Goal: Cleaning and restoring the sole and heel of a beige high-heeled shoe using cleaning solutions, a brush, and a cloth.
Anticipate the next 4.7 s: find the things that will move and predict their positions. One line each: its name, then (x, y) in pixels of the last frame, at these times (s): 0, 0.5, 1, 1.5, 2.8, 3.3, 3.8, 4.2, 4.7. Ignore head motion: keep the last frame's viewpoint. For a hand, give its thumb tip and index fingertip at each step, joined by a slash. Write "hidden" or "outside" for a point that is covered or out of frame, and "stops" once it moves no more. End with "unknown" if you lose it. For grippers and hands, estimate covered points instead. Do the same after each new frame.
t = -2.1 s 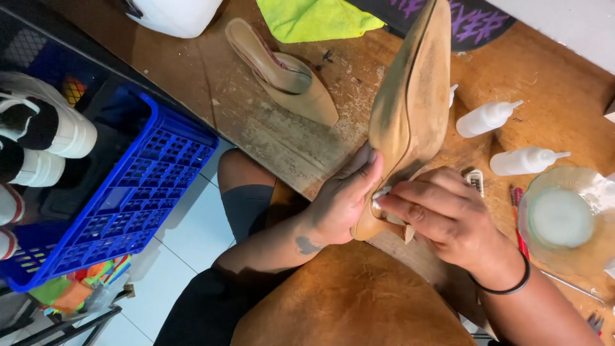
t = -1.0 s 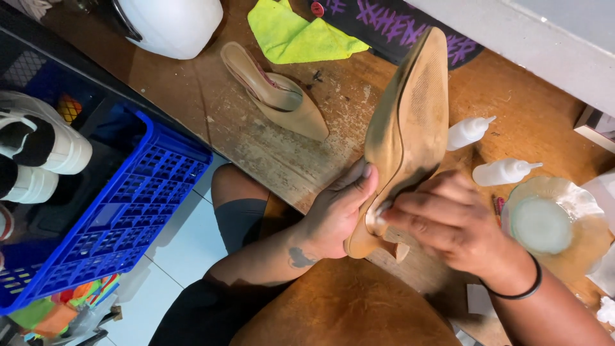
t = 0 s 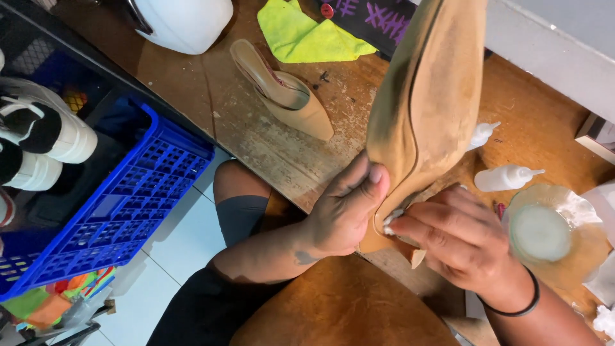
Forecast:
beige high-heeled mule: (420, 125) (355, 119) (344, 114) (346, 114) (328, 106) (309, 108) (303, 109) (313, 111) (324, 108)
small white cleaning wad: (391, 222) (387, 229) (374, 227) (380, 217) (385, 195) (380, 204) (379, 209) (380, 197) (385, 196)
left hand: (380, 172)/(398, 137) (351, 150)/(373, 128) (347, 151)/(361, 144) (352, 153)/(368, 140) (344, 145)/(358, 163) (331, 155)/(360, 166) (331, 159)/(347, 142) (337, 160)/(332, 138) (328, 139)/(334, 113)
right hand: (418, 241)/(394, 222) (395, 243)/(397, 234) (387, 246)/(378, 233) (391, 242)/(381, 225) (396, 205)/(392, 198) (390, 213)/(389, 205) (388, 220)/(386, 211) (386, 215)/(383, 203) (400, 209)/(394, 199)

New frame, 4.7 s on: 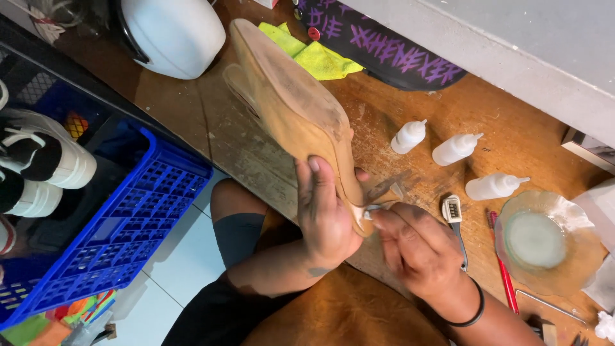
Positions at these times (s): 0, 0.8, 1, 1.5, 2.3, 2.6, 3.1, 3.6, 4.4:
beige high-heeled mule: (307, 130) (320, 136) (327, 137) (361, 147) (371, 157) (360, 159) (369, 167) (366, 163) (313, 138)
small white cleaning wad: (369, 212) (366, 231) (365, 234) (399, 222) (408, 209) (379, 209) (388, 206) (392, 209) (414, 195)
left hand: (311, 159)/(319, 133) (306, 147)/(325, 130) (311, 147)/(331, 131) (335, 147)/(384, 133) (347, 150)/(387, 137) (343, 153)/(370, 147) (354, 153)/(386, 151) (354, 155)/(379, 150) (340, 170)/(326, 144)
right hand: (384, 224)/(378, 215) (384, 244)/(371, 233) (387, 249)/(367, 238) (430, 219)/(407, 224) (426, 213)/(419, 212) (393, 219)/(385, 210) (402, 213)/(398, 204) (401, 215)/(396, 210) (415, 203)/(421, 207)

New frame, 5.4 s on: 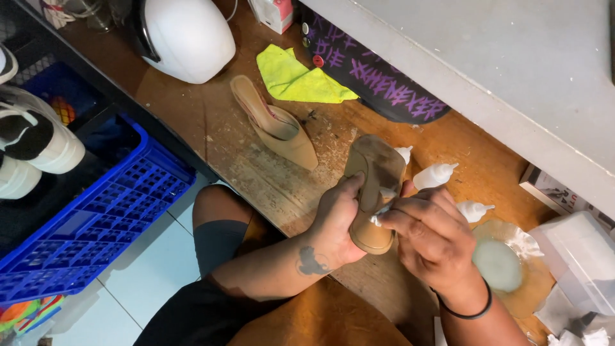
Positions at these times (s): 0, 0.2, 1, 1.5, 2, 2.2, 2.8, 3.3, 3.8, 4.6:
beige high-heeled mule: (377, 187) (359, 182) (299, 147) (263, 136) (288, 129) (295, 130) (327, 175) (326, 173) (379, 151) (379, 151)
beige high-heeled mule: (277, 125) (277, 125) (277, 125) (277, 125) (277, 125) (277, 125) (277, 125) (277, 125) (270, 122) (301, 203)
small white cleaning wad: (378, 219) (377, 224) (370, 245) (388, 241) (385, 240) (406, 225) (403, 226) (406, 226) (401, 226) (432, 177)
left hand: (366, 175)/(397, 176) (363, 172)/(389, 170) (335, 159)/(343, 125) (326, 176)/(323, 129) (328, 172)/(328, 130) (328, 171)/(330, 127) (356, 204)/(355, 195) (361, 196)/(352, 188) (302, 127)/(295, 145) (234, 224)/(240, 222)
right hand: (401, 218)/(382, 219) (399, 220)/(379, 226) (396, 241)/(376, 246) (417, 245)/(395, 247) (405, 247)/(390, 243) (429, 225)/(418, 228) (414, 224)/(412, 220) (414, 224)/(414, 220) (411, 230)/(410, 224) (432, 191)/(438, 178)

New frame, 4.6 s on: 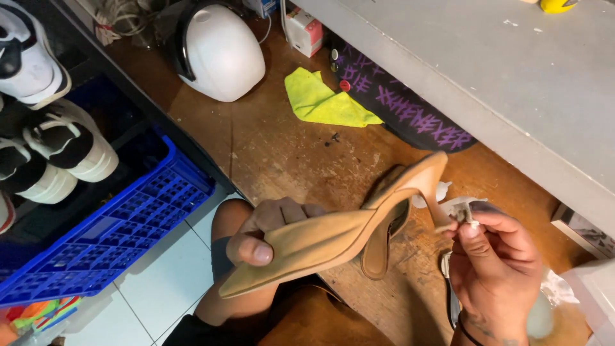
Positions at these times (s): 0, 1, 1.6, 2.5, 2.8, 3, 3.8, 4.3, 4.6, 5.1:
beige high-heeled mule: (381, 235) (381, 235) (381, 235) (381, 235) (381, 235) (381, 235) (381, 235) (381, 235) (381, 235) (424, 207)
beige high-heeled mule: (332, 235) (365, 232) (370, 235) (379, 224) (371, 224) (369, 224) (370, 221) (321, 176) (329, 173) (326, 170)
small white cleaning wad: (466, 215) (468, 264) (459, 230) (442, 232) (413, 229) (391, 238) (442, 216) (453, 244) (526, 243) hidden
left hand: (270, 257)/(272, 252) (296, 212)/(301, 212) (316, 208)/(315, 213) (359, 160)/(397, 159) (331, 204)/(362, 210) (334, 208)/(359, 210) (363, 215)/(346, 204) (327, 195)/(315, 202) (341, 202)/(332, 199) (423, 229)/(404, 209)
right hand: (465, 230)/(473, 217) (470, 281)/(481, 271) (511, 256)/(465, 236) (457, 245)/(453, 239) (417, 238)/(415, 234) (399, 254)/(395, 243) (456, 234)/(445, 220) (462, 243)/(453, 243) (536, 246)/(532, 245) (492, 195)/(490, 192)

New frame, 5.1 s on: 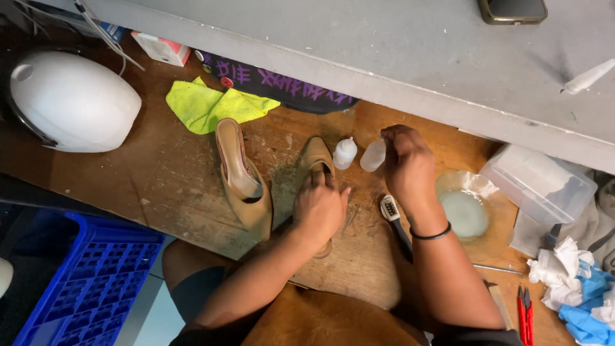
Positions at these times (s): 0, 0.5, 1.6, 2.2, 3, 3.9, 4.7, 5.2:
beige high-heeled mule: (315, 183) (304, 188) (187, 232) (133, 242) (136, 253) (151, 279) (165, 288) (212, 258)
small white cleaning wad: hidden hidden (402, 171) (369, 188) (298, 224) (319, 211) (303, 247) (287, 288)
white plastic squeeze bottle: (374, 155) (370, 157) (372, 211) (362, 169) stops
left hand: (349, 192)/(327, 180) (336, 203)/(327, 178) (276, 212)/(284, 157) (264, 206)/(275, 168) (289, 210)/(290, 161) (289, 208)/(298, 170) (295, 210)/(308, 165) (297, 203)/(301, 162)
right hand: (386, 137)/(383, 135) (380, 142)/(379, 144) (405, 174)/(406, 170) (384, 158)/(379, 155) (314, 225)/(303, 224) (329, 217)/(328, 216) (321, 259)/(312, 250) (322, 302)/(295, 286)

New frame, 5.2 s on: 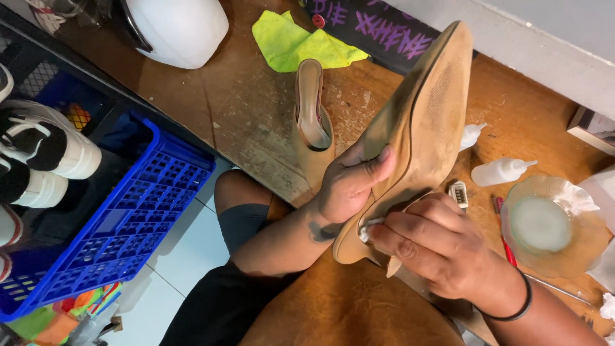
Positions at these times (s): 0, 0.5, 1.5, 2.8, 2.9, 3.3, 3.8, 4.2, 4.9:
beige high-heeled mule: (413, 144) (419, 144) (416, 138) (447, 138) (440, 129) (409, 110) (440, 123) (416, 128) (412, 154)
small white cleaning wad: (367, 231) (363, 235) (376, 227) (385, 244) (388, 252) (389, 225) (428, 242) (389, 205) (400, 198)
left hand: (392, 152)/(404, 110) (398, 163)/(400, 118) (366, 187)/(375, 141) (386, 201)/(387, 197) (383, 193)/(406, 166) (370, 141)/(369, 80) (407, 167)/(424, 109) (385, 123)/(405, 89) (391, 121)/(416, 108)
right hand: (406, 254)/(373, 232) (403, 252)/(370, 233) (397, 234)/(384, 226) (413, 245)/(395, 239) (409, 240)/(390, 246) (417, 230)/(390, 222) (442, 234)/(428, 229) (419, 221)/(393, 202) (428, 232)/(399, 214)

